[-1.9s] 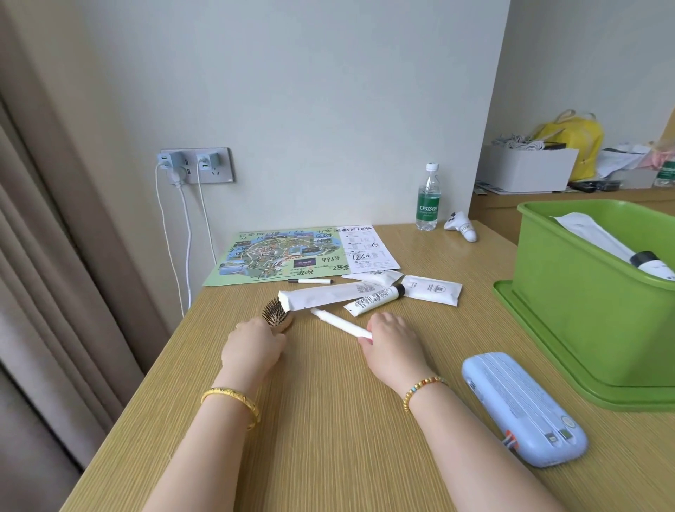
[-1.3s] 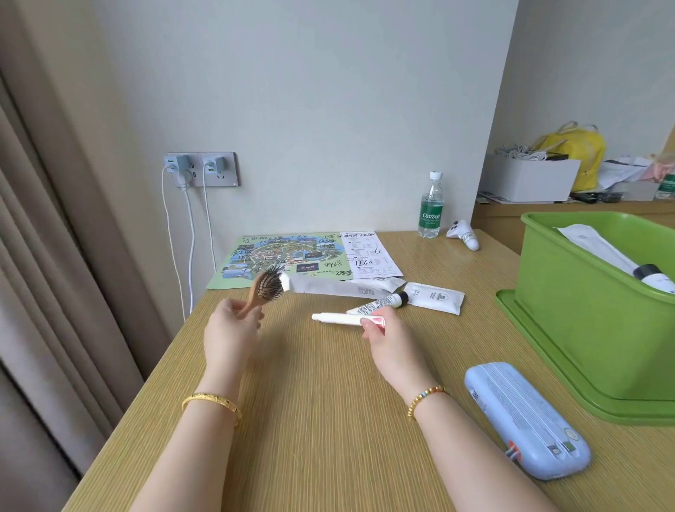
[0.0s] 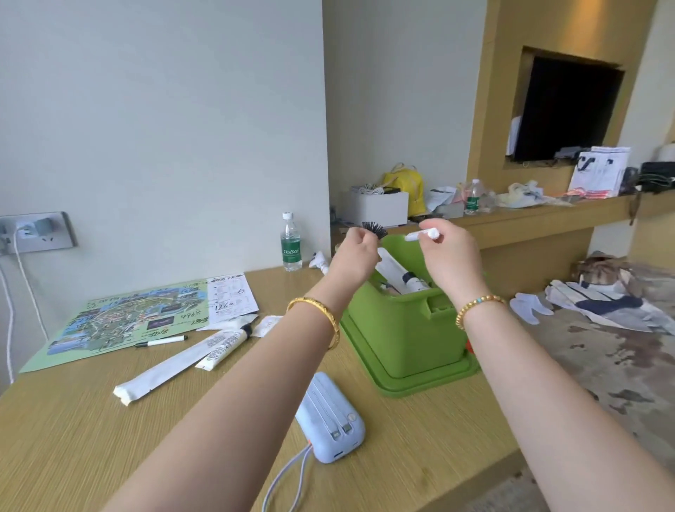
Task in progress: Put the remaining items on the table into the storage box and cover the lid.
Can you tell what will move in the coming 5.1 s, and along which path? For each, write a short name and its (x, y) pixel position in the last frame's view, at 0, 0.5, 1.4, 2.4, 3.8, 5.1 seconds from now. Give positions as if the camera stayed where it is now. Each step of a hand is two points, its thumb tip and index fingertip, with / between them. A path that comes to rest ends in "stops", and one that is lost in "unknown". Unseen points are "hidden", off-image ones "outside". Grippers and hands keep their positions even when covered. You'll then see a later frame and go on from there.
wooden hairbrush: (370, 232) (386, 285) hidden hidden hidden hidden
long white packet: (179, 363) (179, 363) (173, 358) (150, 350) (392, 263) hidden
white tube with black cap: (225, 348) (225, 348) (224, 345) (248, 353) (431, 236) hidden
left hand: (369, 235)/(375, 237) (360, 261)/(367, 260) (178, 377)/(178, 367) (141, 359)/(144, 378) (381, 268)/(385, 266) (167, 356)/(167, 331)
right hand: (430, 234)/(420, 231) (415, 250)/(399, 237) (202, 365)/(206, 357) (227, 363)/(256, 347) (440, 250)/(436, 243) (218, 334)/(230, 312)

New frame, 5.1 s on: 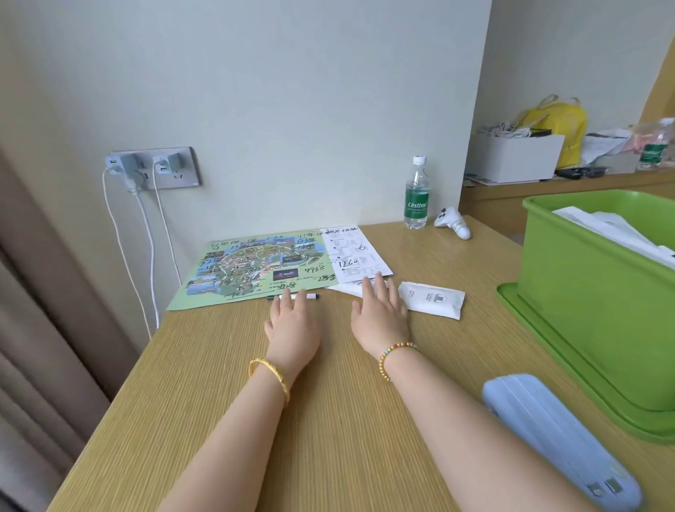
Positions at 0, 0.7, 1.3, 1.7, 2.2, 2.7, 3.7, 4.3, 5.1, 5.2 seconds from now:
thin white pen with black cap: (293, 297) (309, 318) (508, 265) (653, 263) outside outside outside hidden hidden hidden
small white sachet: (352, 288) (346, 303) (583, 159) outside outside outside outside hidden hidden hidden
small white sachet: (431, 300) (431, 300) (431, 300) (431, 300) (431, 300) (434, 299) (418, 319) (586, 201) (639, 245) (639, 245)
light blue power bank: (559, 441) (559, 441) (559, 441) (559, 441) (559, 441) (552, 446) (491, 358) outside outside outside
green storage box: (612, 296) (612, 296) (612, 296) (612, 296) (612, 296) (612, 296) (612, 296) (612, 296) (638, 305) (633, 305)
left hand: (303, 316)/(299, 287) (308, 311)/(299, 319) (517, 239)/(523, 236) (657, 240)/(640, 251) (447, 298)/(452, 271) (435, 324)/(436, 306) (386, 334)/(398, 307) (561, 211)/(566, 197) (606, 228)/(559, 214) (614, 248)/(560, 240)
right hand: (356, 299)/(366, 274) (369, 316)/(363, 309) (594, 188)/(592, 195) outside (531, 263)/(503, 249) (480, 402)/(495, 366) (462, 367)/(479, 316) (667, 150)/outside outside outside

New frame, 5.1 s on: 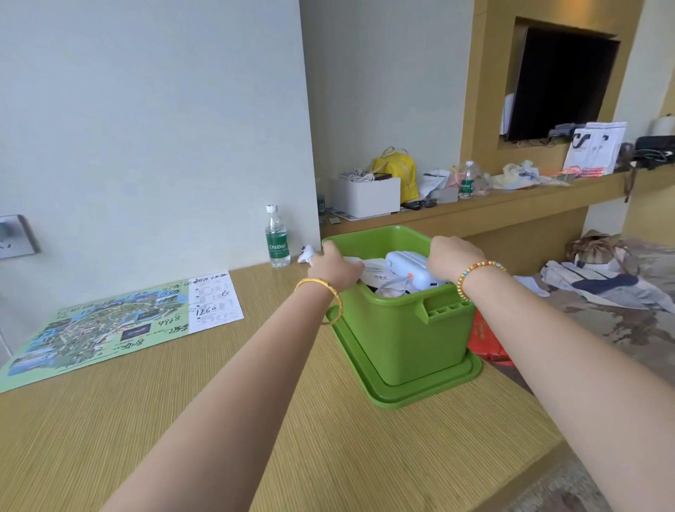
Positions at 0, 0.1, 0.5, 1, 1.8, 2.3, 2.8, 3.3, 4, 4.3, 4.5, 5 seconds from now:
small white sachet: (368, 270) (368, 270) (368, 270) (249, 280) (151, 341) hidden hidden hidden hidden hidden hidden hidden
light blue power bank: (413, 268) (413, 268) (413, 268) (303, 285) (207, 321) (207, 321) (207, 321) (207, 321) (207, 321) (207, 321) hidden hidden
green storage box: (403, 308) (401, 308) (404, 303) (273, 325) (175, 377) (153, 379) (180, 375) stops
green plastic lid: (406, 372) (406, 372) (406, 372) (406, 372) (406, 372) (390, 354) (399, 353) (185, 173) (1, 188) (130, 288) (151, 312) (148, 326)
left hand: (354, 258)/(335, 250) (361, 271)/(341, 269) (357, 281)/(359, 264) (214, 298)/(228, 276) (110, 326)/(155, 297) (248, 346)/(237, 302) (283, 317)/(259, 306) (214, 249)/(136, 205) outside (75, 293)/(86, 310) (81, 320)/(87, 332) (87, 337)/(84, 345)
right hand: (440, 263)/(436, 265) (439, 269)/(442, 267) (469, 260)/(465, 263) (340, 265)/(349, 263) (257, 312)/(286, 286) (332, 331)/(339, 330) (361, 364)/(363, 350) (296, 232)/(306, 221) (238, 185)/(284, 165) (293, 244)/(295, 260) (301, 278)/(308, 273) (280, 294)/(286, 297)

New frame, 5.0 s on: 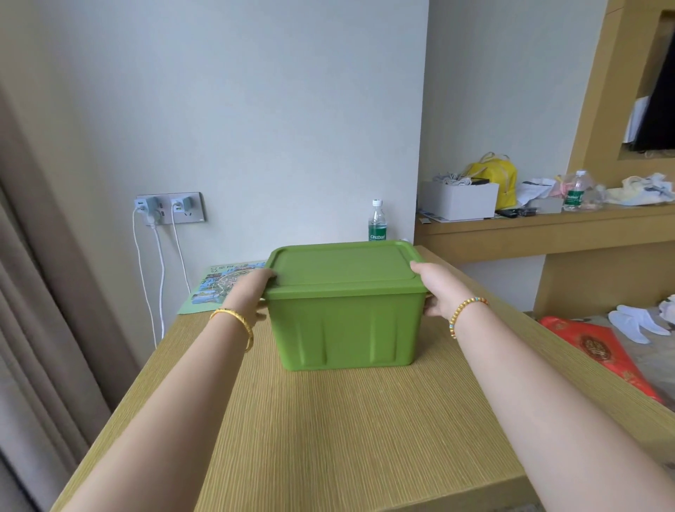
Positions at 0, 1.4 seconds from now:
green storage box: (346, 314) (261, 257)
green plastic lid: (345, 266) (260, 229)
left hand: (275, 276)/(275, 281) (210, 242)/(210, 243)
right hand: (409, 267)/(409, 271) (308, 231)/(309, 230)

